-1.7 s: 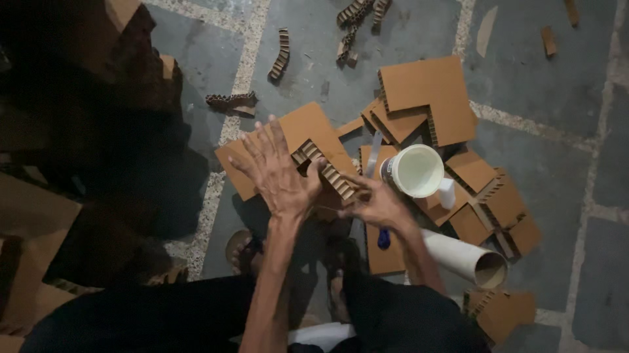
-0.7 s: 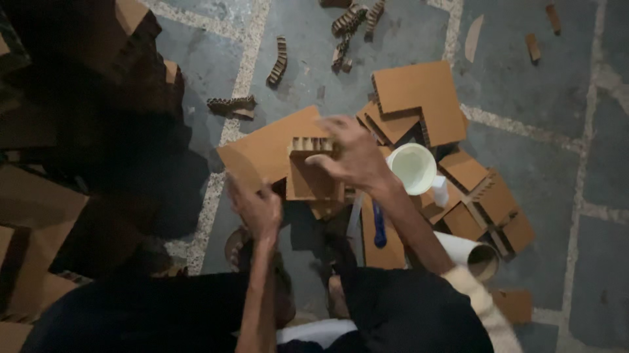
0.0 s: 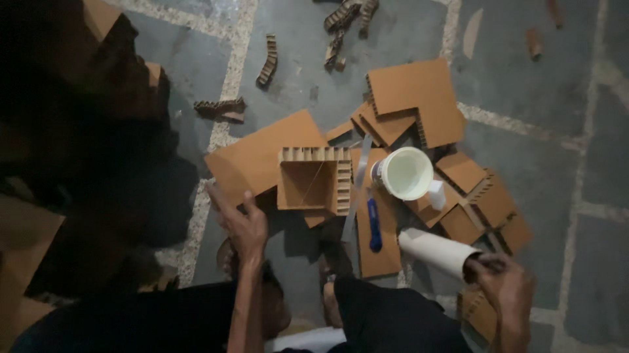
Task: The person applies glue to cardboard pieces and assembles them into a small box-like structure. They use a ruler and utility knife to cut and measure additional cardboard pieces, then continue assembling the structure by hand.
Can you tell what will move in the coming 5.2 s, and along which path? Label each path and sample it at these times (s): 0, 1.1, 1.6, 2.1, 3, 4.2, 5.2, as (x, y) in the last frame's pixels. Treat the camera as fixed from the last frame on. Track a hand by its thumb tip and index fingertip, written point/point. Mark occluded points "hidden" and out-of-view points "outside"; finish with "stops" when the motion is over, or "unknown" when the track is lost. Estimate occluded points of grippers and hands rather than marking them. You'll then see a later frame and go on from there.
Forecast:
thin yellow rubber band: hidden hidden hidden hidden hidden (351, 219) (322, 178)
left hand: (247, 193)/(207, 184) (314, 200)/(306, 176) (376, 215)/(382, 203) (353, 209)/(358, 203) (321, 264)/(323, 244) (344, 222)/(345, 212) (303, 166)/(312, 138)
right hand: (478, 260)/(487, 254) (484, 271)/(488, 268) (386, 214)/(379, 210) (382, 242)/(376, 228) (436, 258)/(452, 256) (357, 224)/(360, 218) (345, 214)/(375, 163)

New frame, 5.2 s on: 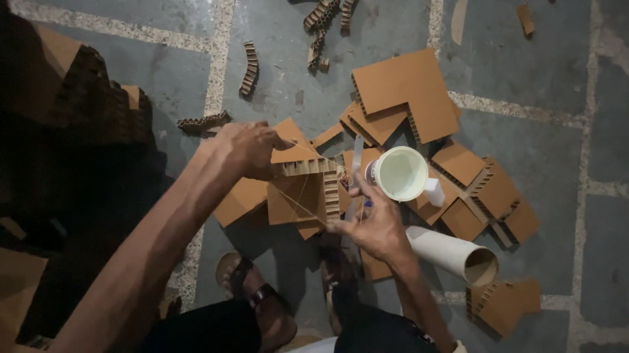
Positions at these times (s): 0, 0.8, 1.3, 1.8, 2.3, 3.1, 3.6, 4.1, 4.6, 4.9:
honeycomb cardboard corner box: (303, 190) (281, 178) (273, 153) (273, 153) (273, 153) (270, 147) (276, 144) (279, 143) (278, 142) (287, 190)
thin yellow rubber band: (307, 186) (283, 147) (287, 96) (286, 98) hidden hidden hidden hidden hidden hidden
left hand: (288, 175)/(295, 144) (265, 128)/(280, 122) (270, 105)/(283, 98) (275, 109)/(280, 98) (293, 113)/(301, 105) (265, 183)/(275, 161) (271, 182)/(280, 157) (280, 178)/(284, 158) (276, 173)/(281, 159) (273, 232)/(275, 225)
right hand: (332, 224)/(360, 168) (300, 144)/(290, 129) (303, 90)/(294, 87) (294, 86)/(288, 88) (339, 102)/(319, 92) (299, 152)/(297, 136) (306, 178)/(310, 159) (313, 150)/(301, 140) (317, 193)/(317, 183) (379, 197)/(368, 177)

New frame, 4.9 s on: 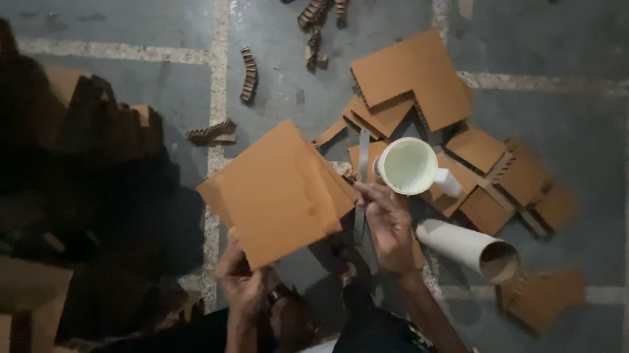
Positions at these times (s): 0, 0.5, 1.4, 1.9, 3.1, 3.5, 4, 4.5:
honeycomb cardboard corner box: (279, 201) (297, 225) (291, 222) (284, 225) (317, 233) (320, 232) (321, 228) (316, 234)
left hand: (267, 244)/(269, 237) (284, 266)/(282, 250) (266, 270)/(264, 256) (241, 257)/(251, 241) (274, 241)/(254, 213) (287, 247)/(256, 210) (302, 271)/(252, 212) (292, 257)/(249, 214)
right hand: (370, 203)/(359, 183) (342, 236)/(343, 188) (333, 250)/(347, 184) (340, 237)/(363, 180) (335, 227)/(331, 203) (341, 220)/(335, 207) (349, 205)/(341, 198) (343, 214)/(332, 202)

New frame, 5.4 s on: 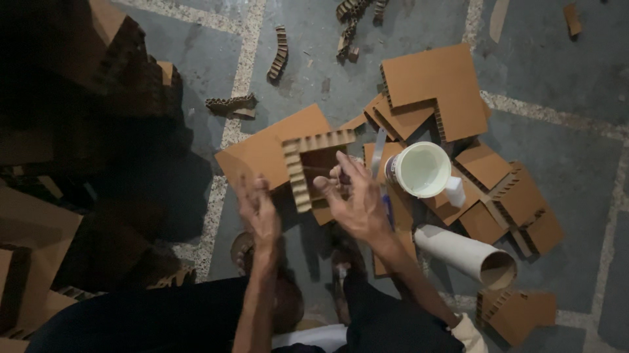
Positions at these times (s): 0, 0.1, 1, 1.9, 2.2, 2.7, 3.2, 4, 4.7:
honeycomb cardboard corner box: (316, 169) (316, 169) (316, 169) (316, 169) (316, 169) (309, 183) (305, 170) (310, 166) (323, 157)
thin yellow rubber band: hidden hidden (291, 190) (295, 170) (307, 166) (305, 171) (303, 190) (313, 189) (332, 182)
left hand: (260, 179)/(239, 169) (255, 184)/(233, 166) (253, 221)/(235, 180) (274, 202)/(252, 159) (279, 212)/(272, 178) (313, 237)/(271, 185) (272, 205)/(272, 202) (264, 214)/(269, 189) (315, 157)/(248, 129)
right hand: (322, 179)/(340, 152) (342, 175)/(349, 147) (350, 174)/(339, 125) (340, 159)/(320, 112) (337, 168)/(322, 126) (329, 172)/(320, 133) (337, 189)/(327, 130) (336, 191)/(324, 135) (339, 179)/(336, 149)

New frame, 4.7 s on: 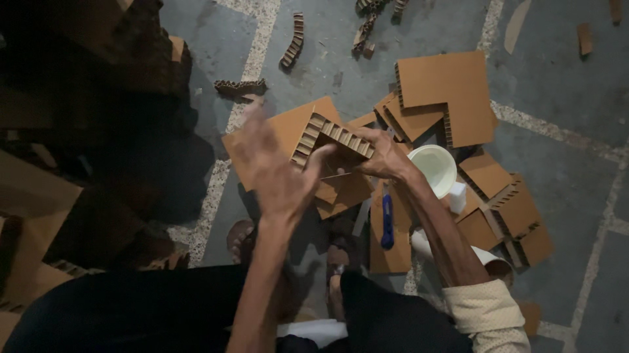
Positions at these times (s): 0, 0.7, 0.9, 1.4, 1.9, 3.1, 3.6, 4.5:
honeycomb cardboard corner box: (331, 150) (334, 149) (335, 151) (336, 153) (579, 142) hidden hidden hidden
curved honeycomb cardboard strip: (296, 41) (296, 41) (296, 41) (296, 41) (296, 41) (296, 41) (296, 41) (291, 55)
left hand: (325, 149)/(259, 115) (338, 135)/(275, 90) (337, 135)/(276, 90) (338, 136)/(294, 102) (259, 124)/(213, 104) (286, 190)/(261, 121) (276, 184)/(261, 127) (282, 188)/(262, 126)
right hand: (343, 174)/(341, 143) (349, 166)/(351, 141) (349, 162)/(352, 138) (353, 163)/(354, 138) (581, 203)/(572, 189) (340, 211)/(360, 158) (353, 207)/(364, 160) (295, 54)/(296, 50)

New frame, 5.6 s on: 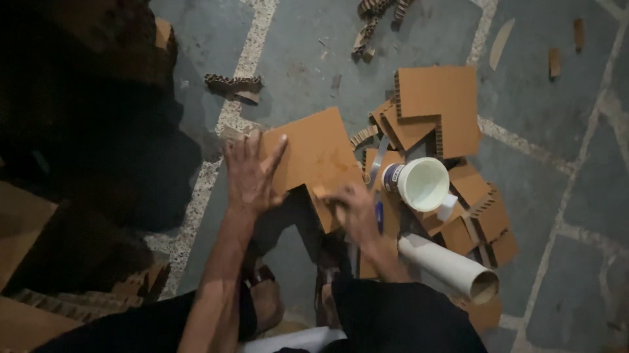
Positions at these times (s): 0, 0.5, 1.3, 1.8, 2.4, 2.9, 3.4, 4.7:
small cardboard scrap: (322, 193) (329, 203) (317, 163) (321, 146) (368, 272) hidden hidden hidden
steel ruler: (376, 164) (376, 164) (376, 164) (376, 164) (376, 164) (376, 164) (389, 187) (322, 188)
right hand: (337, 193)/(329, 187) (345, 204)/(340, 198) (329, 166)/(325, 163) (327, 149)/(326, 146) (374, 257)/(369, 247) (359, 228)/(370, 212) (387, 232)/(388, 227) (382, 202)/(380, 195)

